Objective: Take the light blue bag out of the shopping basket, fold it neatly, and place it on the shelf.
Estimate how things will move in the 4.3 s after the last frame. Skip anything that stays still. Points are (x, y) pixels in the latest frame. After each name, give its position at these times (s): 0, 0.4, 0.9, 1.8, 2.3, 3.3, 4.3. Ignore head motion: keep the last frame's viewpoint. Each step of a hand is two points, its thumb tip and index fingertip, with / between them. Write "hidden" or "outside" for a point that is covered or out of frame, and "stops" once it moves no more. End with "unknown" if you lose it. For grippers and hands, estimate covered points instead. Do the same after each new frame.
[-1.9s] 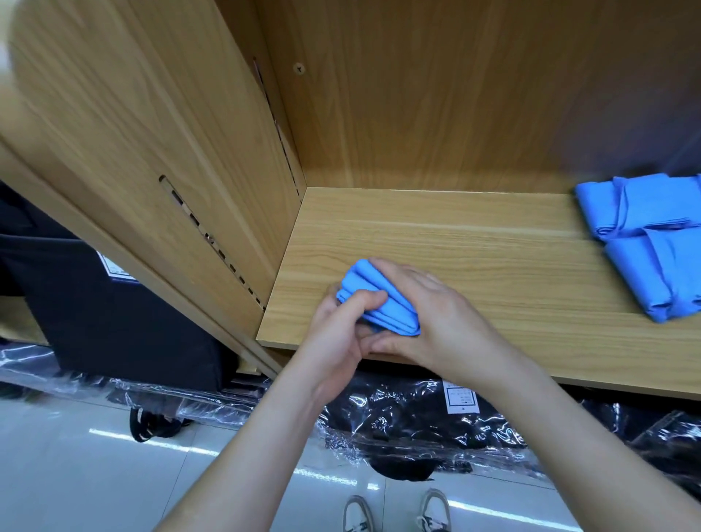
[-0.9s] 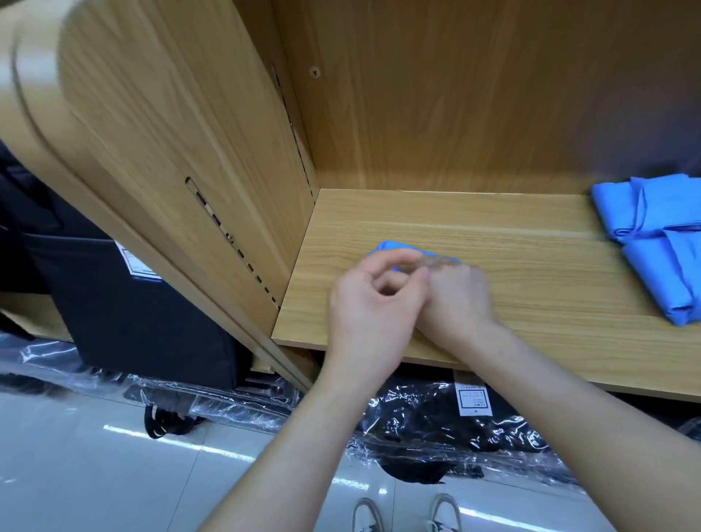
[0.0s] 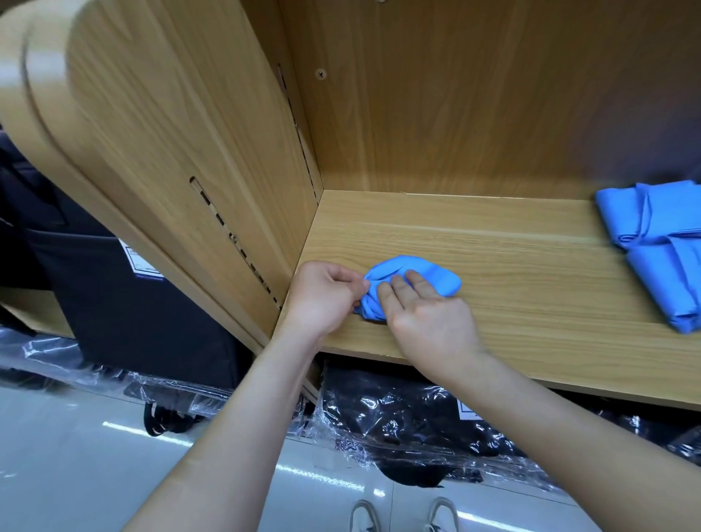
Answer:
light blue fabric bag: (407, 285) (413, 284) (415, 282) (449, 273) (448, 277) (620, 284) (595, 326)
left hand: (368, 284)/(368, 283) (379, 280)/(386, 277) (403, 284)/(407, 276) (420, 282)/(411, 282) (428, 301)/(422, 296) (586, 311)/(622, 257) (538, 300)/(552, 285)
right hand: (400, 304)/(394, 290) (406, 325)/(402, 285) (409, 304)/(411, 297) (443, 279)/(446, 264) (452, 286)/(456, 262) (660, 306)/(646, 263) (586, 347)/(619, 267)

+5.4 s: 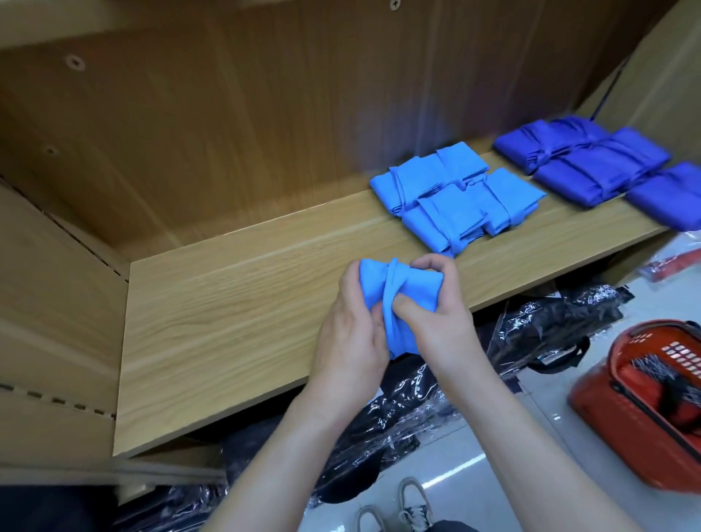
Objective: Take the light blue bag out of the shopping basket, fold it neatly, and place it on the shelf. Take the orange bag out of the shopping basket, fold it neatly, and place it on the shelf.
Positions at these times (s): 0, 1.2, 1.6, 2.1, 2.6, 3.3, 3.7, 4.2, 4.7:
light blue fabric bag: (398, 302) (524, 250) (537, 247) (533, 253) (538, 248) stops
left hand: (384, 305)/(368, 261) (457, 250)/(465, 192) (552, 279)/(527, 229) (551, 278)/(512, 222) (549, 231)/(534, 225) outside outside outside (642, 377)/(639, 363)
right hand: (391, 300)/(409, 272) (538, 234)/(521, 216) (559, 234)/(542, 209) (518, 204)/(511, 185) (628, 208)/(617, 200) outside outside outside outside

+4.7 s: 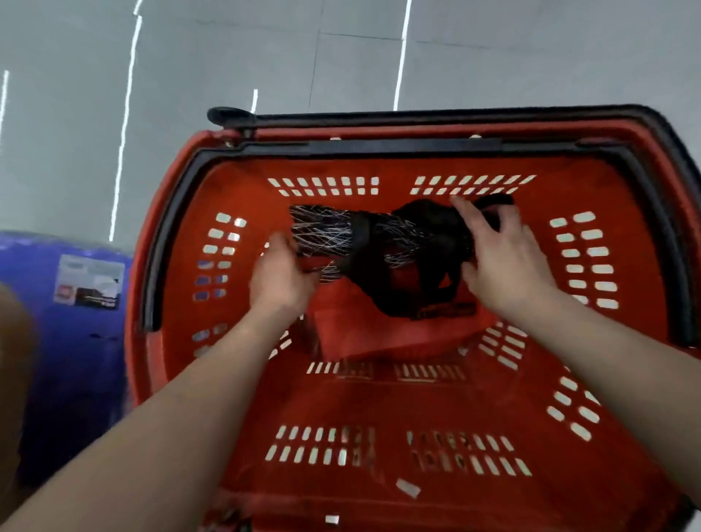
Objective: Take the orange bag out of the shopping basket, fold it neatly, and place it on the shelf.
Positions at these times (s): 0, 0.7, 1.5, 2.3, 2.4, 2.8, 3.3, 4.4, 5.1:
orange tote bag with black handles: (389, 291) (322, 336) hidden hidden hidden hidden hidden hidden hidden

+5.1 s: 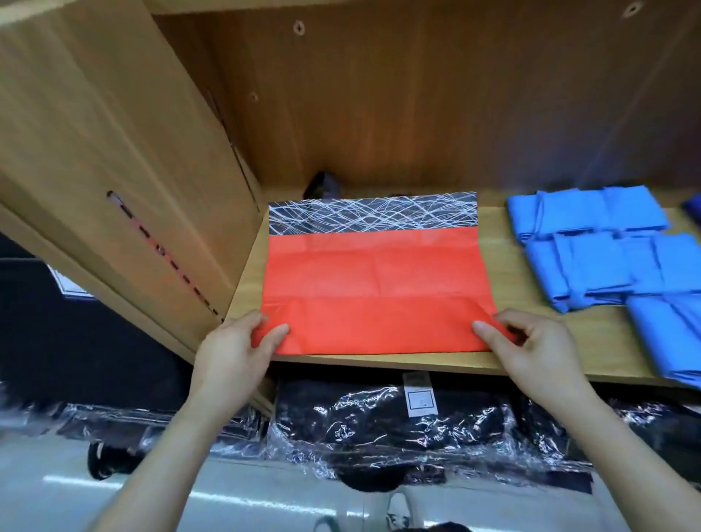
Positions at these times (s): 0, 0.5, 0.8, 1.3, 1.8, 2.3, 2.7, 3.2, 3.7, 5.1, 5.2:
orange tote bag with black handles: (376, 276) (374, 287) (377, 296) (378, 313) (374, 314) (379, 316) (375, 319) (374, 314) (355, 309) (371, 311) (371, 312)
left hand: (285, 325)/(268, 338) (306, 368)/(309, 310) (290, 358)/(301, 329) (281, 317)/(273, 335) (314, 359)/(315, 318) (287, 319)/(284, 324) (289, 317)/(261, 279) (314, 377)/(316, 313) (280, 386)/(318, 345) (361, 375)/(368, 350) (343, 374)/(363, 348)
right hand: (469, 321)/(480, 341) (473, 347)/(439, 319) (471, 375)/(445, 335) (477, 324)/(481, 326) (462, 344)/(436, 317) (475, 319)/(475, 320) (461, 313)/(495, 290) (449, 295)/(470, 240) (364, 363)/(351, 323) (362, 281)/(387, 239) (361, 283)/(373, 257)

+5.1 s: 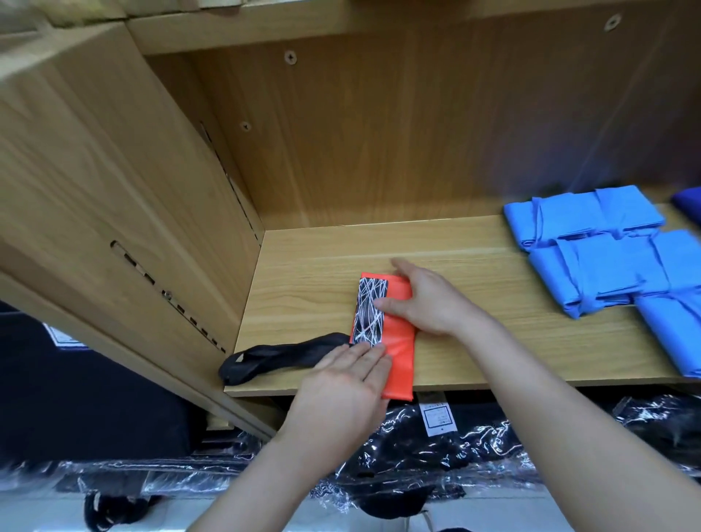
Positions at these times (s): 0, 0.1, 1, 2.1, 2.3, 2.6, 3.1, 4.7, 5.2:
orange tote bag with black handles: (384, 332) (384, 334) (385, 315) (436, 306) (436, 302) (440, 299) (443, 297) (437, 342) (468, 367)
left hand: (382, 402)/(385, 374) (365, 404)/(380, 372) (393, 320)/(370, 276) (379, 371)/(364, 296) (387, 479)/(375, 367) (365, 399)/(367, 390) (358, 412)/(354, 403) (351, 357)/(370, 335) unknown
right hand: (372, 303)/(391, 257) (371, 305)/(379, 276) (406, 287)/(399, 279) (424, 305)/(424, 295) (424, 302)/(429, 299) (427, 298)/(429, 294) (428, 293)/(431, 289) (397, 304)/(426, 330) (409, 362)/(426, 373)

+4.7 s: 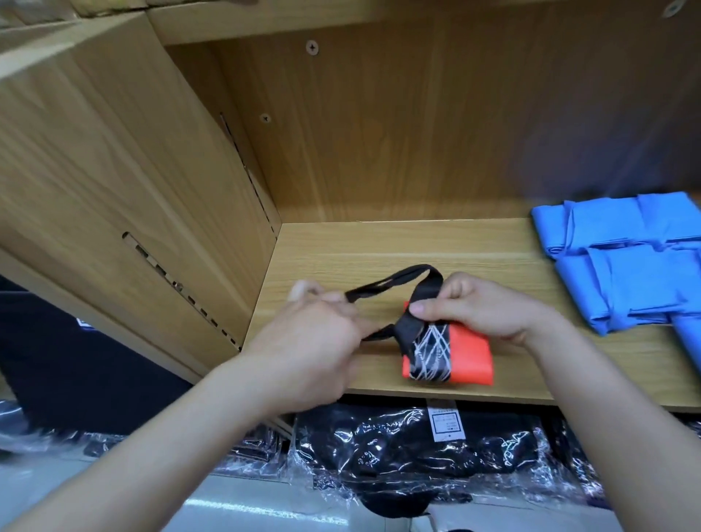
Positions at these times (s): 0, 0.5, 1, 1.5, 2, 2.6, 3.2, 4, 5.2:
orange tote bag with black handles: (447, 351) (479, 381) (467, 349) (428, 346) (441, 339) (443, 326) (436, 312) (458, 269) (431, 284)
right hand: (407, 309)/(437, 338) (417, 370)/(434, 383) (435, 333)/(425, 335) (419, 355)/(375, 281) (429, 349)/(411, 293) (441, 337)/(434, 281) (425, 308)/(443, 273) (456, 263)/(486, 239) (456, 242)/(454, 268)

